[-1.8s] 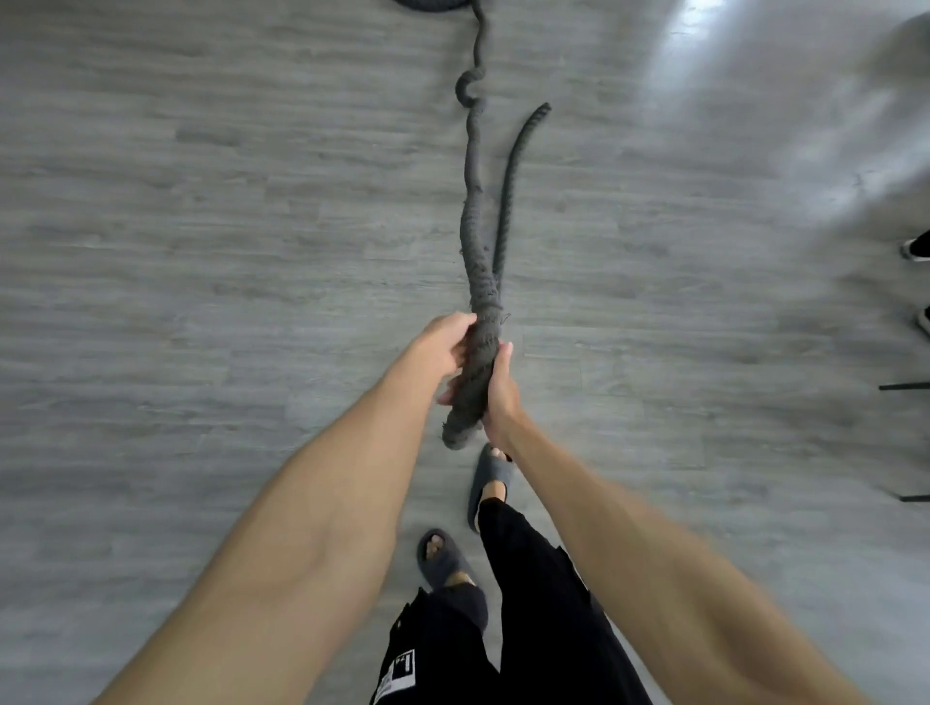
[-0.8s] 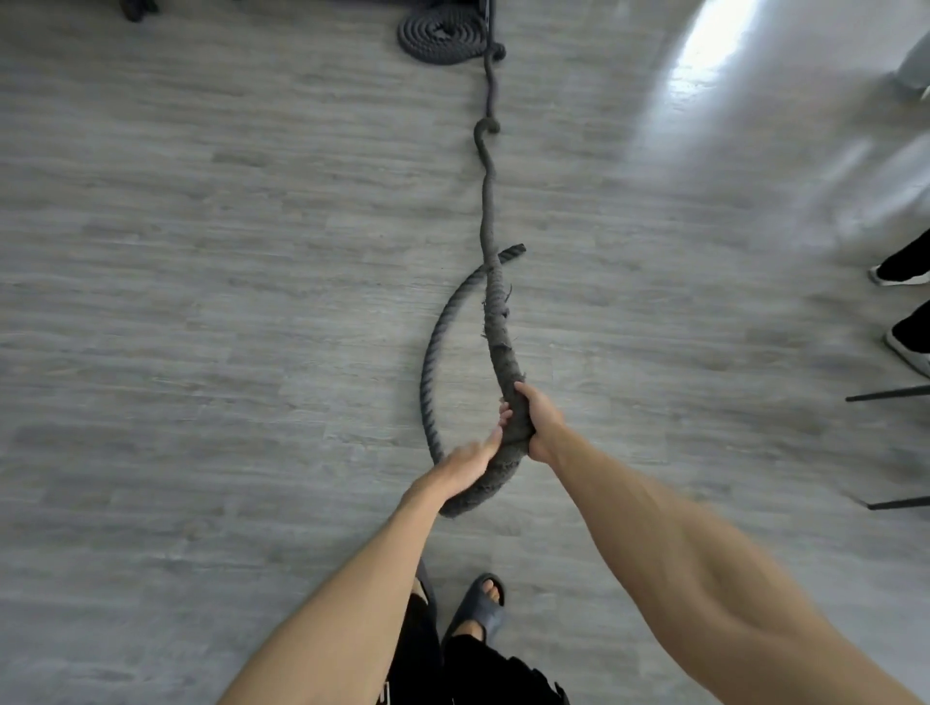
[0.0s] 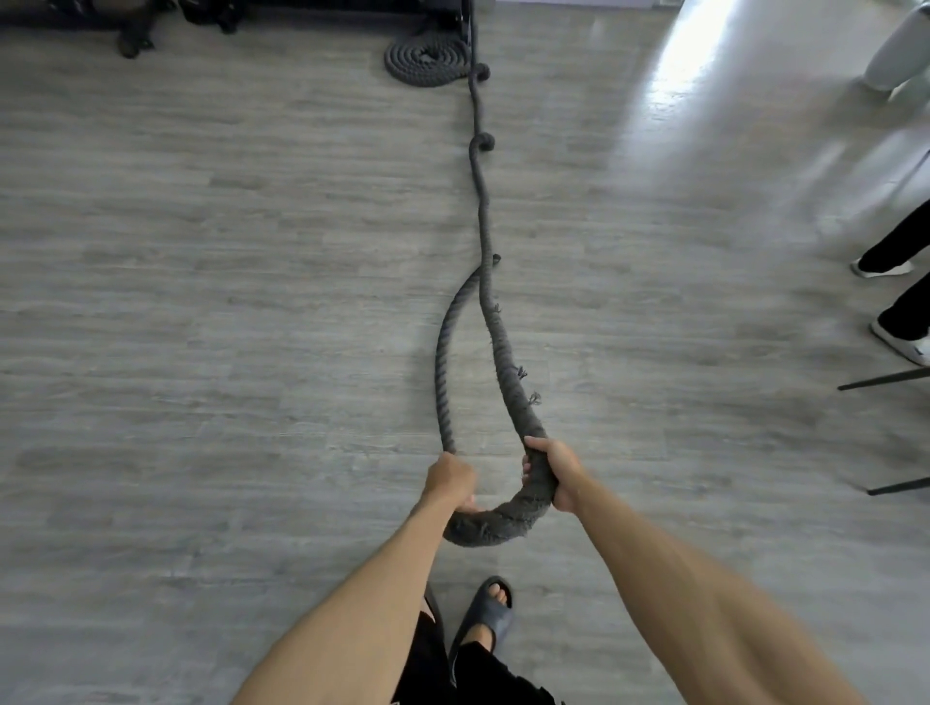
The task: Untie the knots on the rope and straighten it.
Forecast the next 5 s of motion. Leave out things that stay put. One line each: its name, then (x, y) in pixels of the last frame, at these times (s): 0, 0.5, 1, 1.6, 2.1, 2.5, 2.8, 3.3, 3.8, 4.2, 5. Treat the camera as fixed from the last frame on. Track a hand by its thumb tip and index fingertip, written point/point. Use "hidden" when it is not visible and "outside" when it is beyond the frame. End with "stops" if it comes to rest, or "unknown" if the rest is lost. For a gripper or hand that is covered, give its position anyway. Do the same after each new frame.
thick dark gray battle rope: (491, 320) (504, 311) (504, 311) (504, 311) (504, 311) (504, 311) (504, 311) (475, 79) (466, 93) (478, 92) (472, 119)
left hand: (466, 473)/(463, 478) (477, 400)/(486, 409) (412, 335)/(414, 346) (385, 178)/(387, 187) (405, 55)/(406, 65) unknown
right hand: (522, 446)/(523, 455) (541, 413)/(536, 422) (456, 349)/(460, 359) (442, 185)/(444, 195) (450, 64)/(452, 76) (454, 5)/(454, 16) (465, 11)/(465, 19) (473, 87)/(480, 90) (469, 95)/(464, 101) (482, 96)/(470, 102) (474, 120)/(477, 126)

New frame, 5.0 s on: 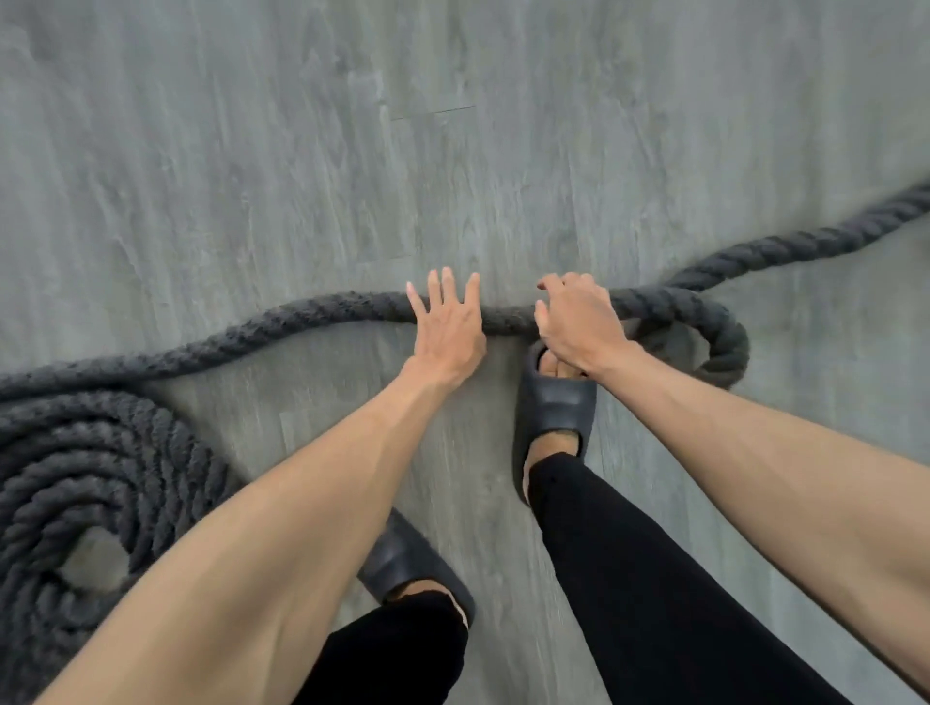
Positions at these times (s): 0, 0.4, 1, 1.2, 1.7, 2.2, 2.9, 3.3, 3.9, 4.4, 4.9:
thick dark gray battle rope: (509, 320) (736, 348) (786, 229) (795, 194) (887, 274) outside outside outside outside outside outside
left hand: (467, 331)/(467, 276) (675, 365)/(707, 306) (779, 231)/(702, 263) (763, 209)/(706, 233) (839, 221)/(841, 223) outside outside outside outside outside outside
right hand: (542, 307)/(546, 293) (797, 360)/(802, 336) (744, 288)/(701, 275) (757, 262)/(729, 260) outside outside outside outside outside outside outside

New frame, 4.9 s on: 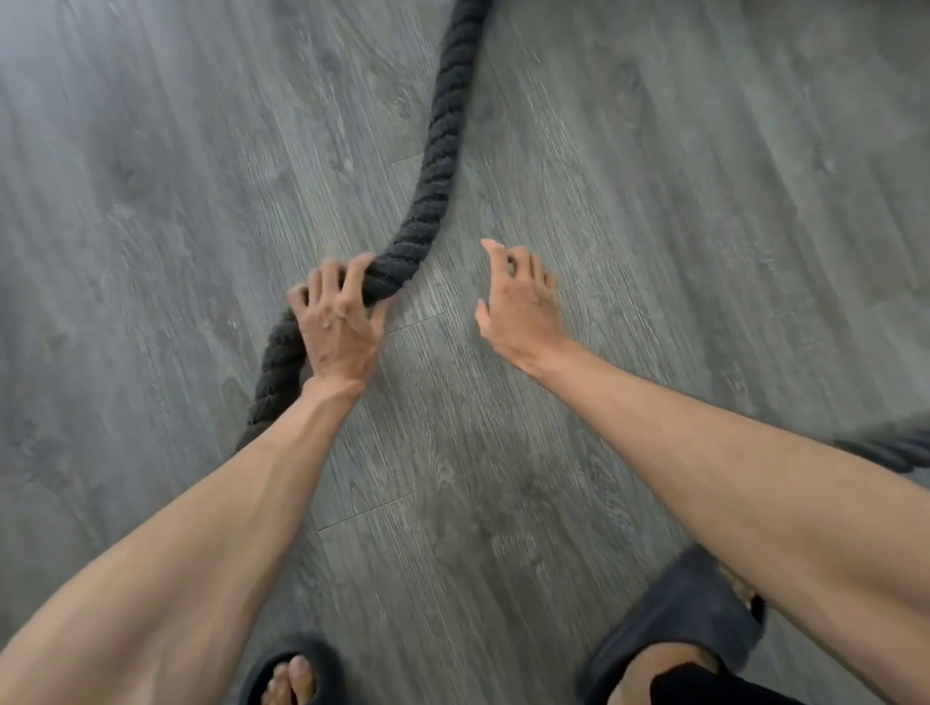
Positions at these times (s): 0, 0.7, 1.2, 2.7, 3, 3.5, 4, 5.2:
thick dark gray battle rope: (400, 262) (532, 301) (705, 235) hidden hidden hidden hidden hidden
left hand: (390, 292)/(367, 255) (483, 324)/(510, 365) (733, 282)/(672, 263) unknown
right hand: (486, 301)/(490, 241) (647, 222)/(584, 233) (693, 310)/(654, 339) unknown

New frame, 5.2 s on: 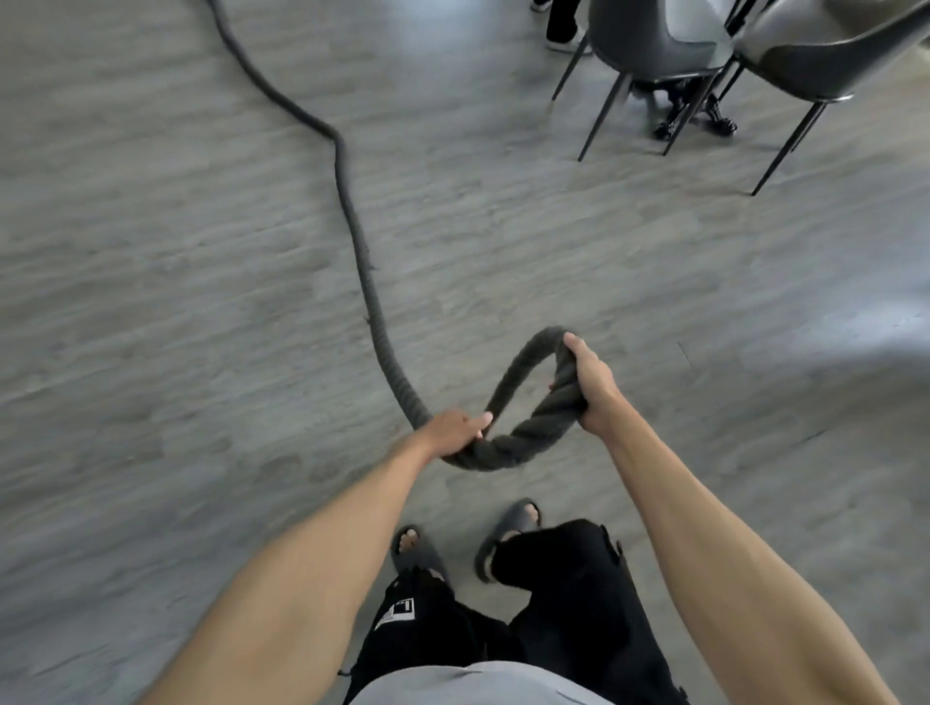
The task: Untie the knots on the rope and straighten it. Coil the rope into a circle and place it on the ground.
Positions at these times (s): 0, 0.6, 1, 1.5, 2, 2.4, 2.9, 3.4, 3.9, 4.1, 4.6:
thick dark gray battle rope: (407, 400) (424, 465) (462, 470) (477, 530) (518, 562) (520, 566) (531, 524) (525, 507) (521, 502) stops
left hand: (497, 419)/(487, 453) (513, 472)/(513, 505) (558, 510)/(552, 529) (534, 542)/(528, 555) (507, 503)/(502, 482) (516, 473)/(502, 470) (528, 441)/(504, 438) (509, 431)/(492, 410) (511, 430)/(489, 409) (508, 424)/(492, 409) (520, 439)/(501, 413)
right hand: (559, 339)/(551, 365) (563, 427)/(570, 443) (595, 497)/(618, 488) (573, 532)/(587, 539) (584, 513)/(591, 517) (554, 478)/(556, 482) (533, 463)/(534, 448) (539, 444)/(536, 439) (536, 433)/(552, 427) (531, 428)/(538, 414) (533, 433)/(519, 424)

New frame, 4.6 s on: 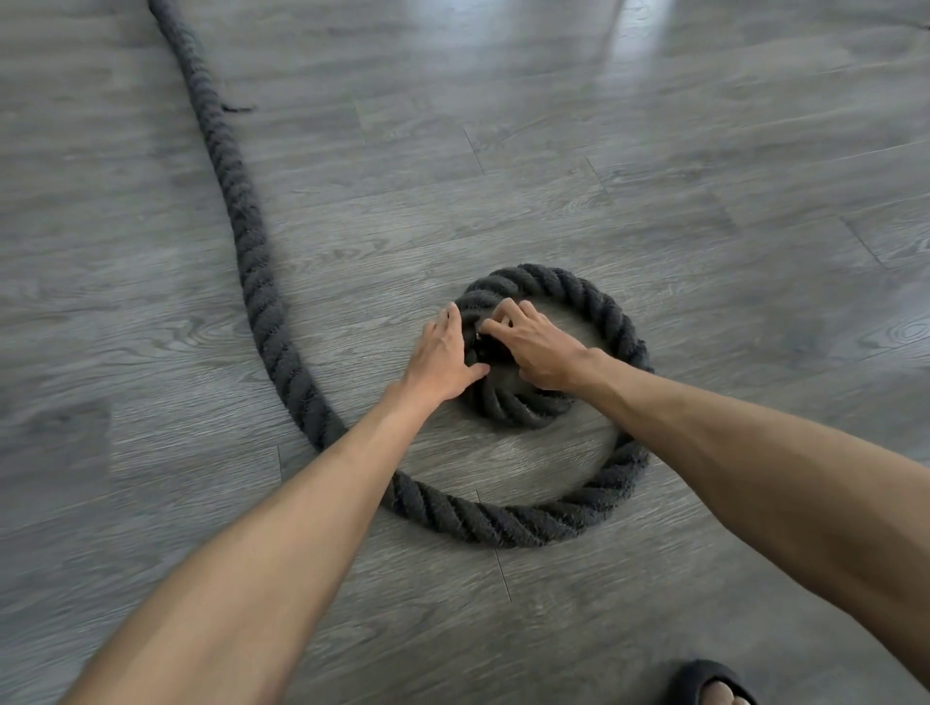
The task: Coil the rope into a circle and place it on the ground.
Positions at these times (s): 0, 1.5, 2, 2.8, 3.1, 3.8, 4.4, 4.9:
thick dark gray battle rope: (487, 523) (500, 517) (512, 502) (443, 414) (339, 397) (163, 333) (223, 189) (196, 120)
left hand: (488, 366)/(445, 302) (501, 351)/(474, 273) (537, 342)/(518, 291) (432, 312)/(441, 246) (332, 297)/(310, 248) (140, 279)/(82, 218) (169, 161)/(102, 169) (187, 91)/(148, 51)
right hand: (522, 356)/(488, 331) (550, 356)/(566, 293) (543, 357)/(570, 297) (474, 324)/(492, 264) (381, 310)/(413, 255) (223, 255)/(220, 194) (265, 159)/(288, 105) (255, 87)/(228, 44)

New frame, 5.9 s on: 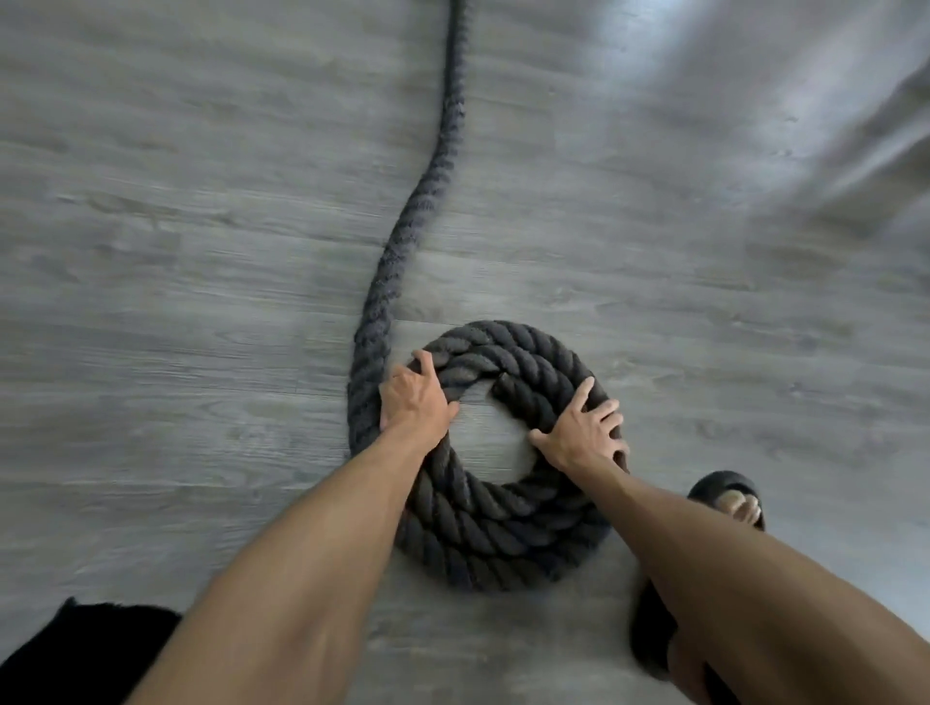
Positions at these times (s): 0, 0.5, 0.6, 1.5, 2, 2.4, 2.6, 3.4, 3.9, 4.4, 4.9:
thick dark gray battle rope: (491, 506) (511, 403) (517, 380) (543, 319) (541, 241) (500, 162) (491, 138) (520, 74) (528, 39) outside outside
left hand: (458, 402)/(412, 352) (482, 312)/(440, 255) (482, 297)/(441, 239) (528, 227)/(487, 161) (537, 162)/(516, 96) (496, 100)/(444, 56) (480, 76)/(420, 40) (492, 17)/outside outside outside outside
right hand: (529, 436)/(593, 382) (522, 316)/(525, 246) (521, 296)/(513, 228) (557, 266)/(584, 210) (559, 162)/(540, 115) (541, 133)/(587, 91) (533, 125)/(581, 98) (533, 31)/outside outside outside outside

